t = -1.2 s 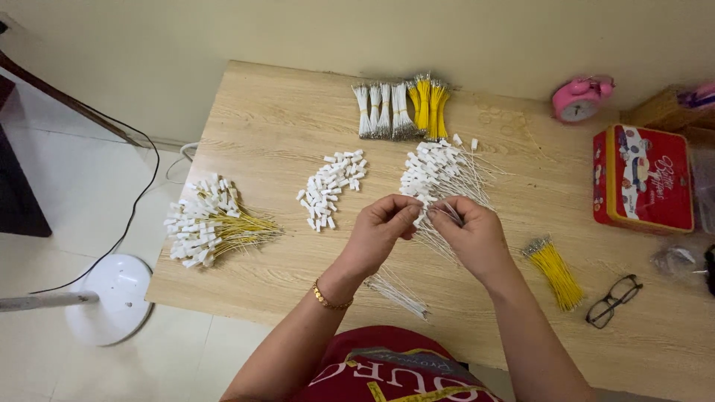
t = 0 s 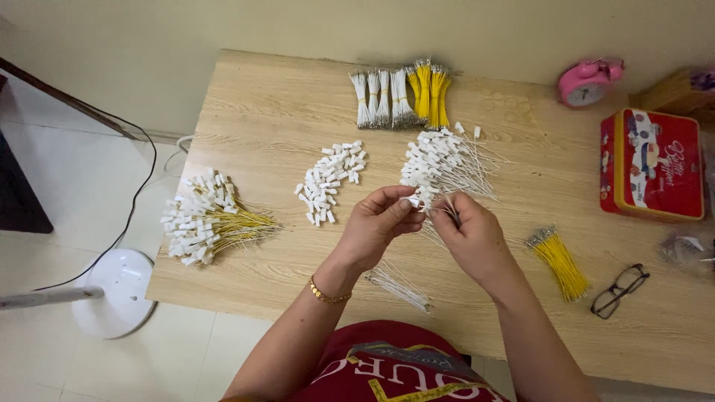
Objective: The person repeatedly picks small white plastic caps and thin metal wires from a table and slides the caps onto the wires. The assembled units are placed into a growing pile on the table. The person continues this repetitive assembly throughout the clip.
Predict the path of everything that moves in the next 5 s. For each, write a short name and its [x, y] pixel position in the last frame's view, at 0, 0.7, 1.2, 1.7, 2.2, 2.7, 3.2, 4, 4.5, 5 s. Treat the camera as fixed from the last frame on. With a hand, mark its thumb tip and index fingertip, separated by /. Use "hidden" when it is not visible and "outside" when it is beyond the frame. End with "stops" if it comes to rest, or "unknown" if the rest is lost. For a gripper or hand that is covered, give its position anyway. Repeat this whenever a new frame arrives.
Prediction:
small bunch of thin white wires: [449, 209] [435, 216] [429, 221] [437, 212] [446, 215] [450, 211] [449, 212] [446, 215] [442, 217] [427, 223]
left hand: [406, 201]/[411, 190] [408, 211]/[411, 202] [337, 224]/[331, 218] [378, 212]/[383, 198] [411, 201]/[416, 200] [415, 204]/[421, 201] [401, 198]/[411, 186] [408, 206]/[417, 201] [410, 204]/[414, 205] [393, 215]/[388, 209]
right hand: [437, 217]/[433, 213] [423, 220]/[422, 219] [426, 225]/[423, 219] [425, 214]/[427, 215] [434, 218]/[432, 216] [435, 214]/[434, 212] [435, 217]/[433, 215] [434, 220]/[434, 219] [430, 224]/[427, 219] [421, 227]/[419, 229]

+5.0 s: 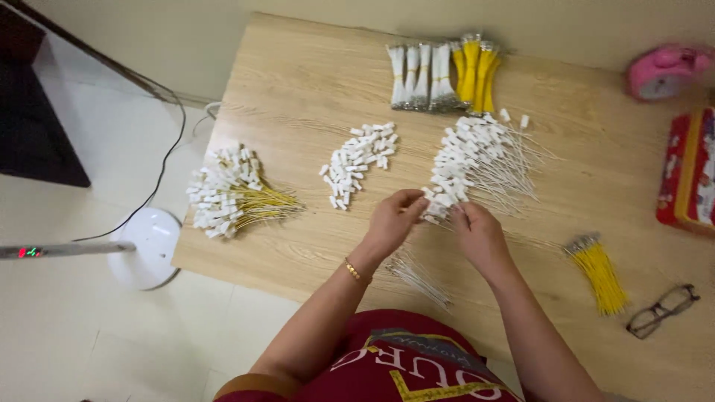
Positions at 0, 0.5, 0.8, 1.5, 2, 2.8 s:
small bunch of thin white wires: [463, 213] [476, 209] [486, 204] [493, 210] [497, 215] [490, 209]
small white plastic cap: hidden hidden hidden [435, 193] [455, 201] [463, 197]
small white plastic cap: hidden [345, 203] [349, 203] [360, 206] stops
left hand: [427, 202]/[421, 195] [354, 211]/[339, 205] [348, 209]/[342, 202] [439, 198]/[440, 188] [446, 198]/[451, 191] [447, 189]/[452, 185]
right hand: [456, 217]/[453, 219] [470, 217]/[468, 211] [482, 209]/[483, 198] [477, 218]/[477, 210] [485, 220]/[481, 213] [478, 217]/[480, 211]

